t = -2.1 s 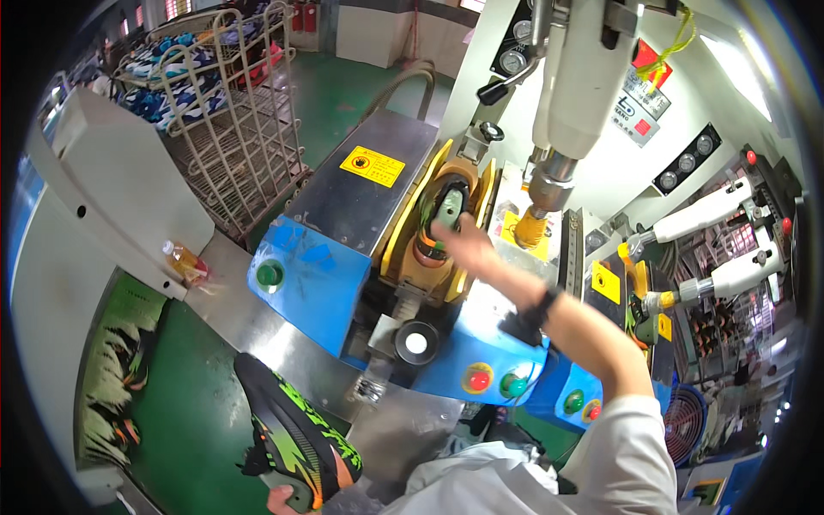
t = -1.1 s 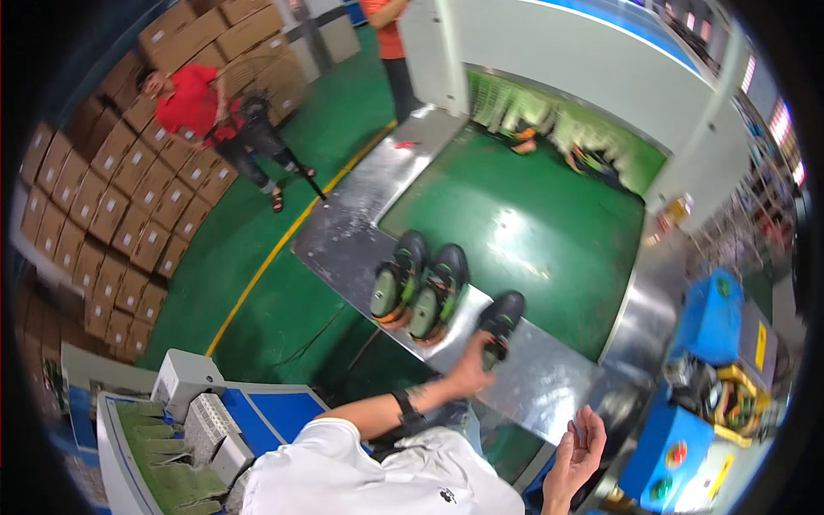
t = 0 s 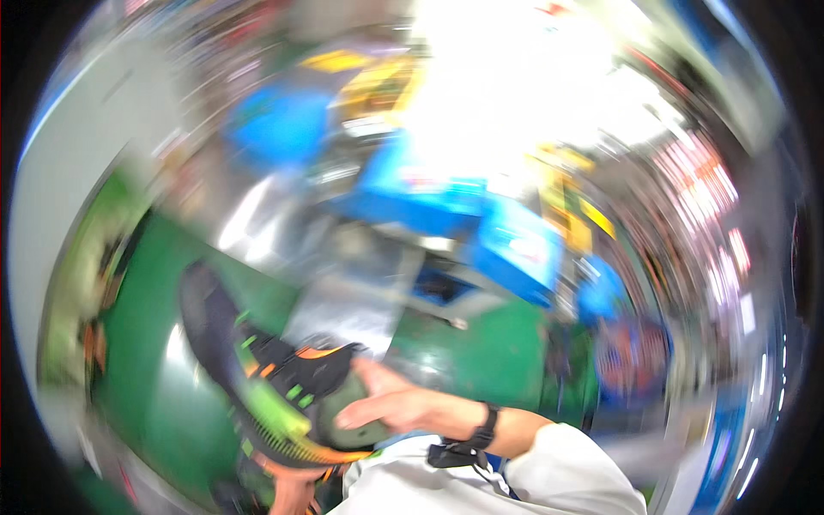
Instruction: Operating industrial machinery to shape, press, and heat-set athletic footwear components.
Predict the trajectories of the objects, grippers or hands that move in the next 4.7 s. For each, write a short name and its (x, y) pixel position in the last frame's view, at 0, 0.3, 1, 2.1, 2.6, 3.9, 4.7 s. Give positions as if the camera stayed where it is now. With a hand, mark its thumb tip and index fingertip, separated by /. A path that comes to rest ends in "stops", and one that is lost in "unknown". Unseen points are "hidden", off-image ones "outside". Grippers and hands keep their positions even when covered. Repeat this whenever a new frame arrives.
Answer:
black and green sneaker: (277, 380) (582, 410) outside hidden hidden hidden hidden
black and green sneaker: (264, 470) (488, 413) outside hidden hidden hidden hidden
black and green sneaker: (93, 348) (93, 348) (93, 348) (93, 348) (72, 348) (509, 273) (603, 281)
black and green sneaker: (594, 262) (594, 262) (594, 262) (594, 262) (594, 262) (594, 262) (541, 192)
left hand: (389, 471)/(375, 415) (473, 456)/(507, 409) outside/(566, 511) (184, 349)/(168, 337) (171, 378)/(155, 372) (454, 294)/(433, 260) (550, 191)/(544, 183)
right hand: (337, 420)/(312, 371) (569, 474)/(574, 430) outside (300, 298)/(293, 288) (84, 329)/(70, 305) (505, 315)/(484, 288) (599, 320)/(599, 313)

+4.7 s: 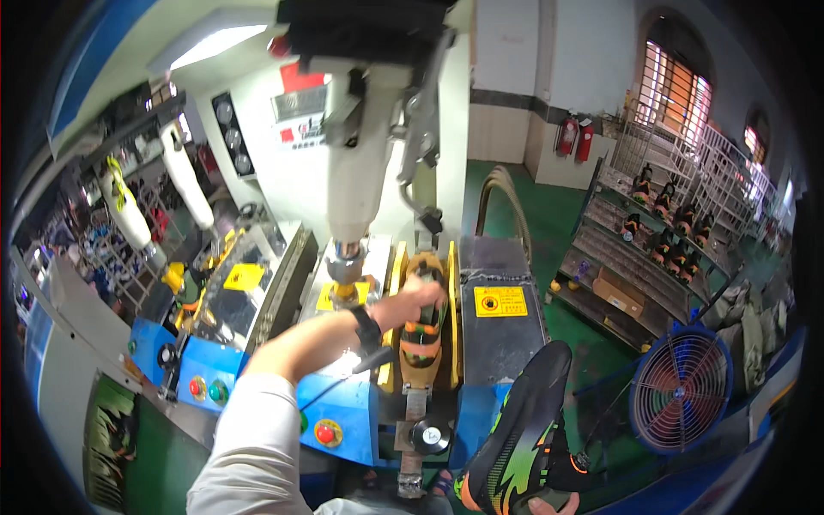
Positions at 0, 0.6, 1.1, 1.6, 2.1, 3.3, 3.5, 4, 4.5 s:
black and green sneaker: (528, 438) (447, 313) (431, 321) (435, 315) (410, 310) stops
black and green sneaker: (422, 315) (234, 454) (264, 492) (261, 479) (235, 480) (227, 491) (239, 503) stops
black and green sneaker: (122, 435) (122, 435) (122, 435) (122, 435) (122, 435) (122, 435) (122, 435) (134, 438) (145, 487)
left hand: (437, 305)/(433, 294) (235, 497)/(244, 456) (229, 504)/(242, 495) (243, 496)/(249, 484) (226, 494)/(221, 480) (243, 509)/(230, 495) (203, 499)/(191, 490) (182, 509)/(172, 501) (154, 483)/(176, 487)
right hand: (533, 497)/(555, 470) (464, 301)/(463, 296) (442, 321)/(455, 308) (434, 313)/(457, 308) (304, 407)/(317, 369) (180, 475)/(178, 469) (147, 467)/(138, 456) (138, 438)/(130, 427) (133, 484)/(126, 469)

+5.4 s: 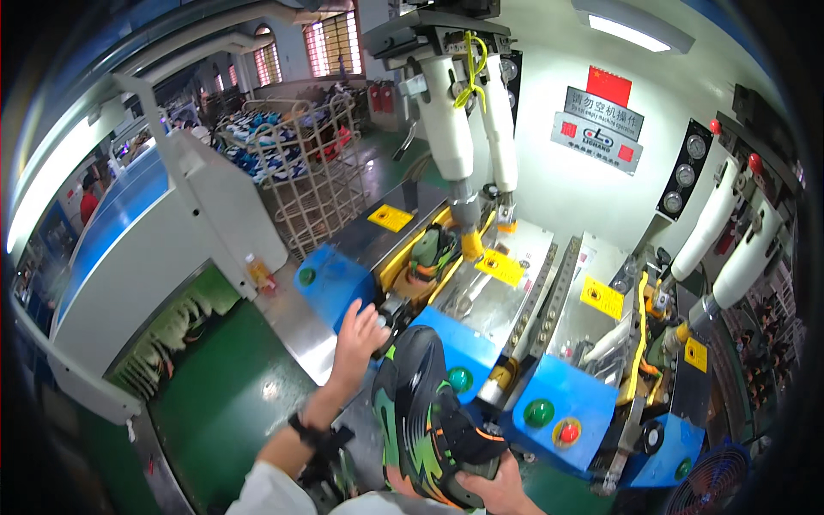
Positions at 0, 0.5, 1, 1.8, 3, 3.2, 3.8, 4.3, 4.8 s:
black and green sneaker: (431, 254) (412, 237) (257, 358) (294, 387) (290, 466) (279, 472) hidden hidden hidden
black and green sneaker: hidden hidden hidden hidden (326, 458) (315, 477) hidden hidden hidden
black and green sneaker: (431, 418) (434, 336) (427, 254) (403, 232) stops
left hand: (382, 330)/(359, 300) (405, 234)/(414, 221) (233, 387)/(222, 380) (259, 429)/(270, 414) (309, 504)/(286, 475) (272, 493)/(269, 475) outside unknown
right hand: (459, 476)/(468, 441) (456, 398)/(471, 381) (439, 239)/(447, 242) (427, 375)/(447, 333) (329, 495)/(341, 466) (322, 501)/(328, 476) unknown

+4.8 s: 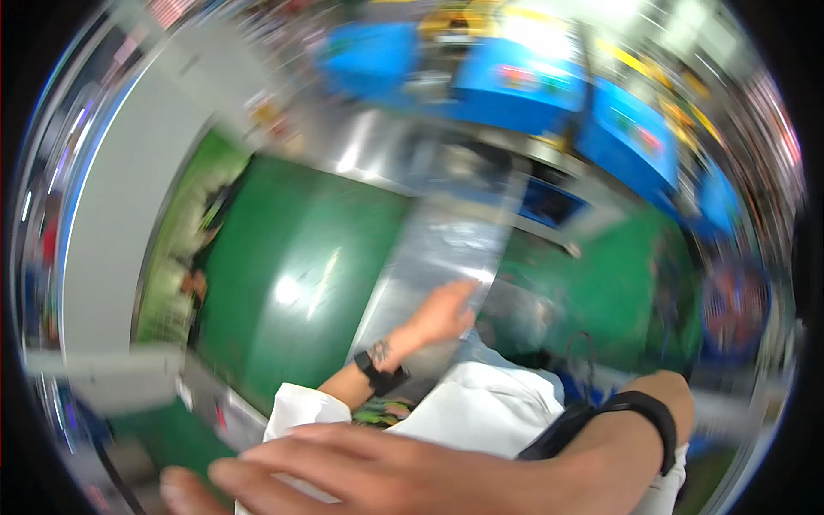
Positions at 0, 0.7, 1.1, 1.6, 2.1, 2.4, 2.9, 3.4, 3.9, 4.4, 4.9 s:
black and green sneaker: (677, 96) (677, 96) (677, 96) (677, 96) (677, 96) (677, 96) (675, 99) (615, 161) (532, 217) (507, 221) (487, 242)
black and green sneaker: (193, 286) (191, 287) (251, 292) (257, 164) (690, 147) (743, 179) (741, 192) (681, 91) (677, 80) (672, 47) (672, 47)
left hand: (468, 310)/(476, 281) (273, 350)/(257, 347) (263, 350)/(248, 348) (310, 257)/(317, 230) (660, 148)/(628, 115) (672, 119)/(653, 106) (667, 99)/(653, 86) (621, 210)/(559, 171) (532, 257)/(511, 246) (474, 253)/(462, 237) (457, 276)/(448, 265)
right hand: outside/(229, 489) (189, 283)/(181, 268) (275, 286)/(287, 270) (381, 248)/(396, 203) (690, 220)/(691, 199) (744, 244)/(737, 232) (738, 250)/(733, 243) (672, 107)/(666, 106) (652, 111)/(657, 105) (645, 115)/(656, 98) (542, 194)/(537, 169)

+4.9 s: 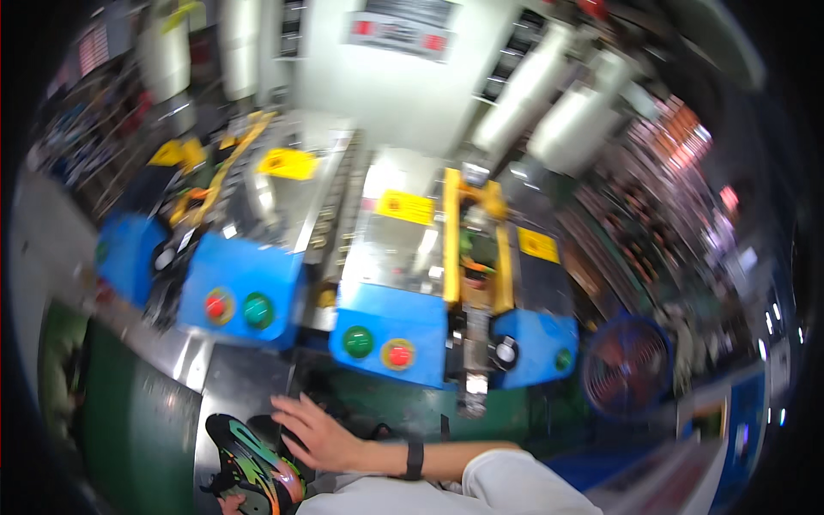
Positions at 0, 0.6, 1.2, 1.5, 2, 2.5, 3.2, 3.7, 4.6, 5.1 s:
black and green sneaker: (255, 466) (202, 450) (189, 445) stops
black and green sneaker: (196, 191) (196, 191) (196, 191) (196, 191) (196, 191) (196, 191) (196, 191) (215, 182) (137, 405) (158, 401)
black and green sneaker: hidden (71, 386) (77, 343) (93, 371) (124, 505) outside (221, 406) (234, 290) (224, 182) (222, 181)
left hand: (237, 493)/(235, 476) (226, 456)/(201, 441) (143, 478)/(131, 472) (152, 490)/(141, 484) (109, 461)/(135, 449) unknown
right hand: (288, 435)/(279, 411) (246, 454)/(244, 441) (85, 327)/(81, 317) (107, 369)/(105, 354) (118, 475)/(92, 468) (110, 474)/(87, 436) (276, 453)/(273, 410) (252, 364)/(278, 329) (228, 153)/(242, 149) (217, 167)/(236, 145)

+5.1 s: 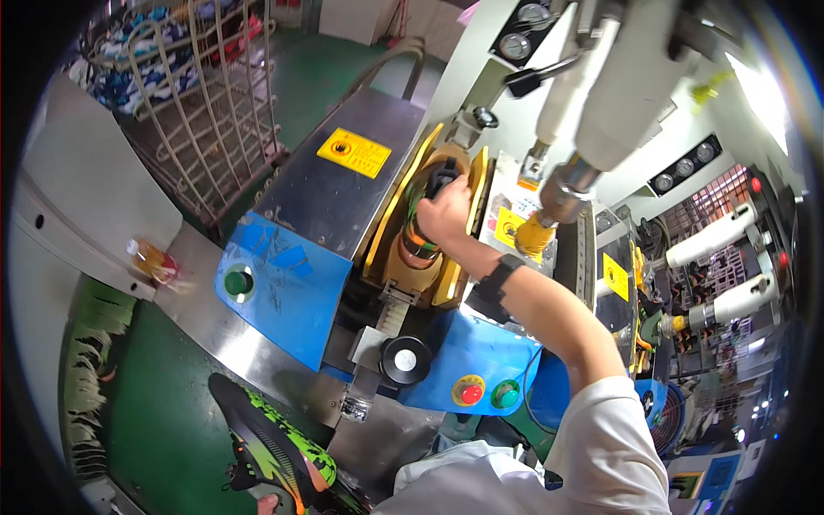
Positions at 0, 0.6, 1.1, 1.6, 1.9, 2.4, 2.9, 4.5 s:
black and green sneaker: (324, 497) (324, 497) (324, 497) (324, 497) (318, 488) outside hidden hidden
black and green sneaker: (273, 444) (307, 457) (334, 504) (294, 513) (303, 512) outside outside hidden
left hand: (268, 496)/(271, 484) (306, 513)/(299, 493) outside outside outside outside unknown
right hand: (430, 199)/(458, 180) (487, 414)/(516, 372) (467, 454)/(467, 428) (400, 504)/(393, 464) (335, 507)/(329, 476) outside unknown

